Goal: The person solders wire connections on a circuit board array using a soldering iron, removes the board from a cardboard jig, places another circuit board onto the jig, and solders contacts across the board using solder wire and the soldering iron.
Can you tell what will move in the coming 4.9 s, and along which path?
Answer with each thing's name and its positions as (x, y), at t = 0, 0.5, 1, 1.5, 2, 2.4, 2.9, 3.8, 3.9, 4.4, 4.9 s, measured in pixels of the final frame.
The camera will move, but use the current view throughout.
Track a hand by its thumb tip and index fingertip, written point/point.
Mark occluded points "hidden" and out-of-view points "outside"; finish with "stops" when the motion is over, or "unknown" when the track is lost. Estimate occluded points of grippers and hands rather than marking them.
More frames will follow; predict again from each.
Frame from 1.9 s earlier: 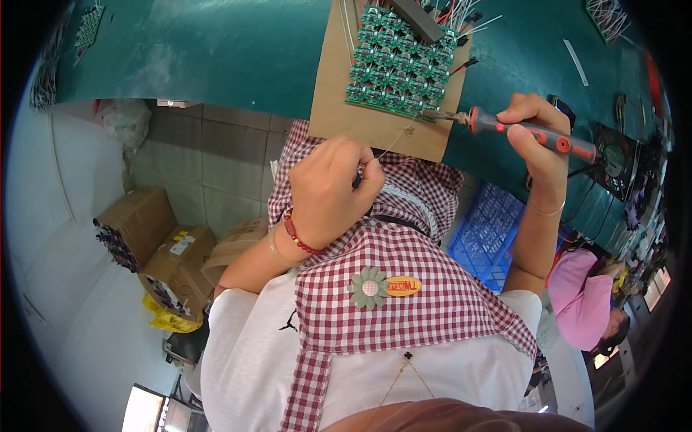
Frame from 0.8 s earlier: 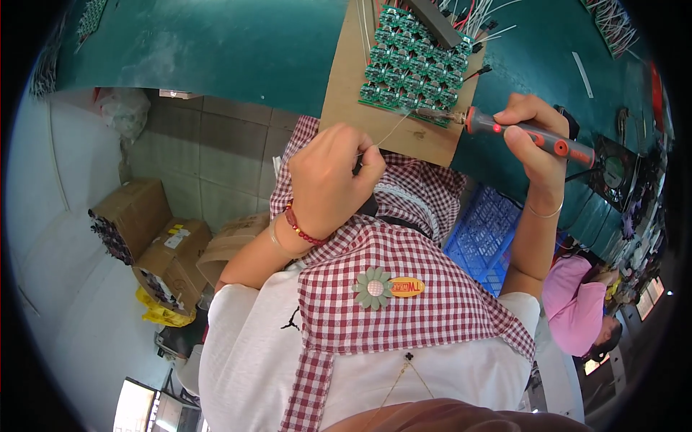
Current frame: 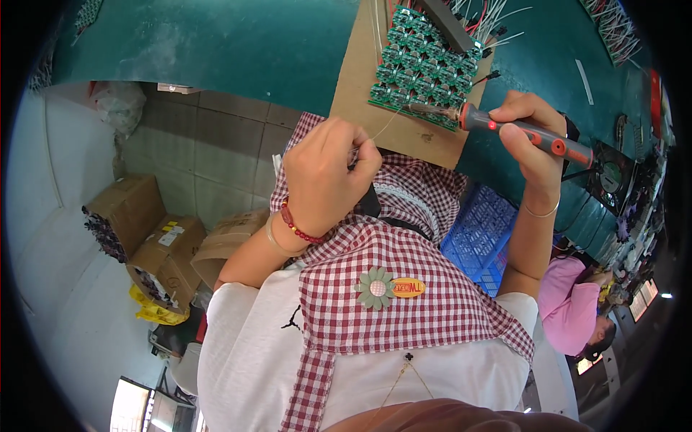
gray and red soldering iron: (502, 127) (514, 131) (501, 135) (488, 132) (489, 134) (487, 134) (509, 144) (451, 182) (447, 184) (477, 195) (461, 191)
thin silver solder wire: (382, 131) (380, 131) (389, 123) (370, 119) (371, 116) (375, 117) (366, 113) (376, 108) (377, 108) (394, 119) (400, 114)
left hand: (361, 139)/(354, 147) (361, 140)/(355, 146) (374, 133)/(367, 136) (352, 129)/(347, 135) (360, 127)/(352, 130) (361, 123)/(354, 129) (354, 120)/(352, 116) (363, 117)/(356, 115) (364, 116)/(357, 114) (374, 126)/(368, 125) (384, 119)/(378, 120)
right hand: (504, 130)/(496, 117) (520, 139)/(515, 124) (502, 142)/(498, 128) (492, 139)/(489, 123) (492, 143)/(488, 126) (491, 141)/(487, 124) (515, 157)/(517, 131) (442, 183)/(460, 172) (437, 187)/(455, 174) (475, 206)/(486, 189) (453, 196)/(468, 185)

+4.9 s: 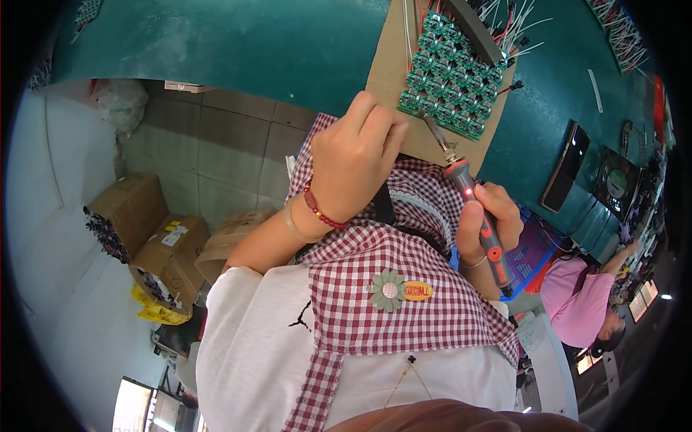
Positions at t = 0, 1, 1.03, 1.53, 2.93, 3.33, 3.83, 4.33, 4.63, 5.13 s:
gray and red soldering iron: (470, 195) (493, 203) (494, 203) (483, 202) (490, 209) (489, 208) (493, 209) (531, 180) (523, 184) (514, 207)
thin silver solder wire: (411, 119) (410, 120) (414, 121) (426, 123) (443, 131) (444, 131) (445, 134) (438, 186) (475, 195) (429, 141)
left hand: (395, 124)/(390, 124) (394, 128)/(386, 129) (396, 130)/(388, 132) (412, 129)/(406, 129) (431, 133)/(425, 133) (434, 133)/(426, 132) (433, 136)/(425, 132) (447, 173)/(444, 165) (456, 196)/(458, 187) (409, 149)/(401, 155)
right hand: (463, 200)/(477, 190) (485, 207)/(497, 195) (490, 208)/(502, 197) (479, 203)/(491, 194) (489, 210)/(500, 202) (489, 210)/(498, 202) (491, 209)/(502, 201) (494, 205)/(526, 176) (474, 200)/(512, 189) (512, 213)/(514, 193)

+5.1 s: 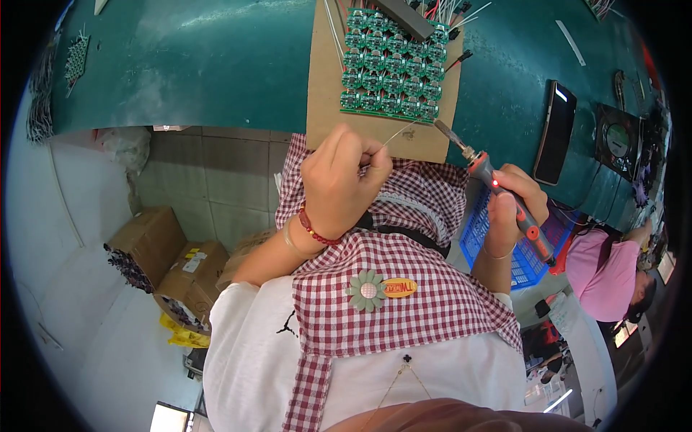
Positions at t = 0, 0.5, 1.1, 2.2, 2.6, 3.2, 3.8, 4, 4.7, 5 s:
gray and red soldering iron: (498, 187) (484, 190) (484, 199) (521, 105) (526, 103) (533, 94) (509, 88) (515, 90) (501, 79) (495, 83)
thin silver solder wire: (396, 135) (394, 132) (397, 133) (415, 114) (416, 116) (404, 117) (407, 112) (405, 111) (390, 105) (394, 100)
left hand: (379, 147)/(368, 155) (373, 142)/(368, 149) (376, 143)/(371, 150) (395, 124)/(390, 130) (396, 126)/(391, 130) (386, 126)/(379, 132) (392, 116)/(386, 121) (392, 121)/(384, 124) (374, 116)/(369, 120) (382, 109)/(375, 112)
right hand: (497, 194)/(497, 172) (481, 194)/(483, 175) (480, 204)/(483, 185) (531, 101)/(525, 98) (537, 98)/(531, 95) (544, 91)/(537, 86) (517, 84)/(511, 83) (526, 88)/(519, 85) (511, 75)/(505, 74) (502, 78)/(497, 78)

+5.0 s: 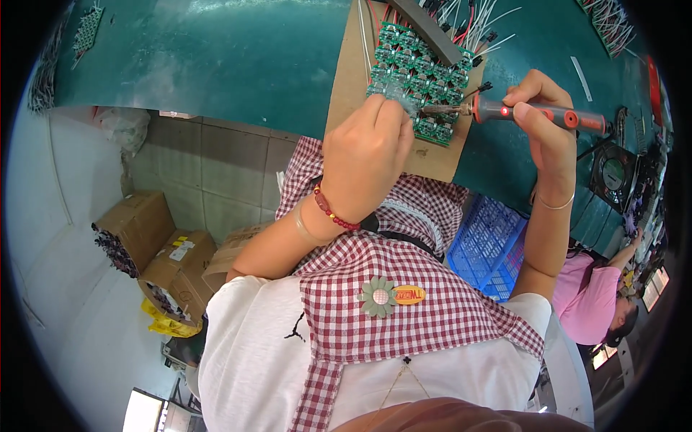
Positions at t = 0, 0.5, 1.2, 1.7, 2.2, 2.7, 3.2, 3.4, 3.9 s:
gray and red soldering iron: (511, 112) (518, 116) (519, 121) (518, 140) (509, 150) (524, 157) (498, 134) (497, 126) (498, 122)
thin silver solder wire: (414, 114) (411, 118) (393, 114) (418, 118) (418, 115) (390, 110) (398, 107) stops
left hand: (401, 122)/(395, 124) (398, 123)/(401, 113) (380, 122)/(377, 113) (407, 123)/(409, 111) (410, 118)/(410, 107) (379, 113)/(374, 102) (385, 112)/(385, 96) (388, 107)/(389, 93) (389, 107)/(389, 91)
right hand: (519, 109)/(513, 108) (528, 112)/(523, 109) (529, 119)/(525, 113) (524, 139)/(522, 134) (517, 151)/(516, 145) (543, 164)/(541, 153) (503, 134)/(500, 128) (502, 124)/(499, 119) (507, 121)/(502, 114)

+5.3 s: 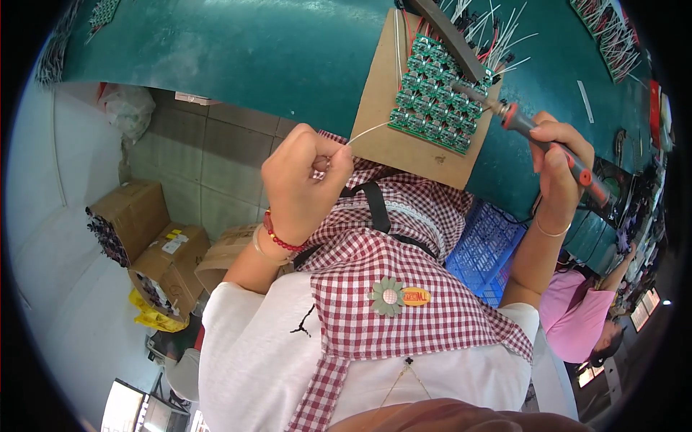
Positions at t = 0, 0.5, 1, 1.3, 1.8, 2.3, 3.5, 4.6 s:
gray and red soldering iron: (534, 132) (504, 125) (501, 126) (511, 128) (486, 175) (466, 181) (463, 196) (488, 197)
thin silver solder wire: (364, 133) (357, 141) (360, 139) (361, 138) (354, 136) (359, 131) (381, 133) (395, 135)
left hand: (346, 149)/(331, 157) (343, 160)/(329, 173) (348, 155)/(335, 167) (348, 156)/(334, 169) (339, 157)/(325, 169) (342, 150)/(331, 163) (366, 149)/(353, 159) (375, 148)/(365, 158)
right hand: (542, 150)/(533, 127) (511, 116)/(497, 110) (508, 123)/(494, 117) (521, 126)/(507, 118) (491, 177)/(490, 162) (464, 181)/(467, 168) (460, 195)/(467, 183) (497, 203)/(498, 187)

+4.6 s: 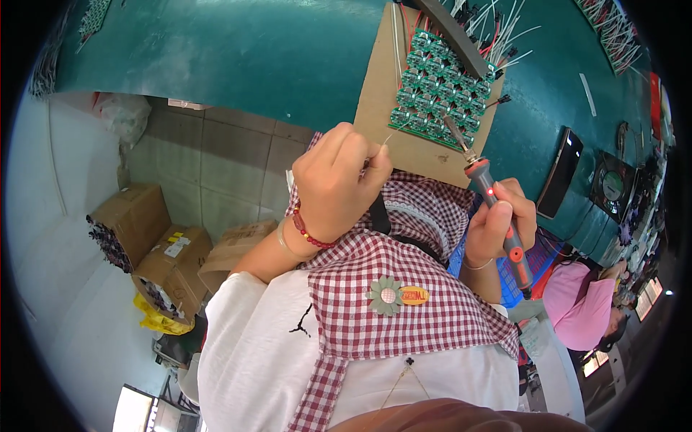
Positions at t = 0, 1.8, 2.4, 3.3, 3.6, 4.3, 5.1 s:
gray and red soldering iron: (490, 195) (495, 203) (494, 204) (497, 207) (509, 203) (520, 206) (544, 132)
thin silver solder wire: (394, 133) (422, 135) (417, 134) (443, 135) (443, 137) (429, 133) (454, 123)
left hand: (373, 147)/(363, 158) (406, 149)/(395, 156) (405, 140)/(396, 151) (427, 140)/(421, 149) (428, 140)/(421, 148) (413, 148)/(415, 143) (437, 135)/(434, 135)
right hand: (500, 202)/(500, 185) (501, 205)/(502, 192) (497, 207)/(501, 194) (504, 206)/(505, 196) (516, 205)/(513, 195) (531, 214)/(526, 200) (557, 124)/(542, 121)

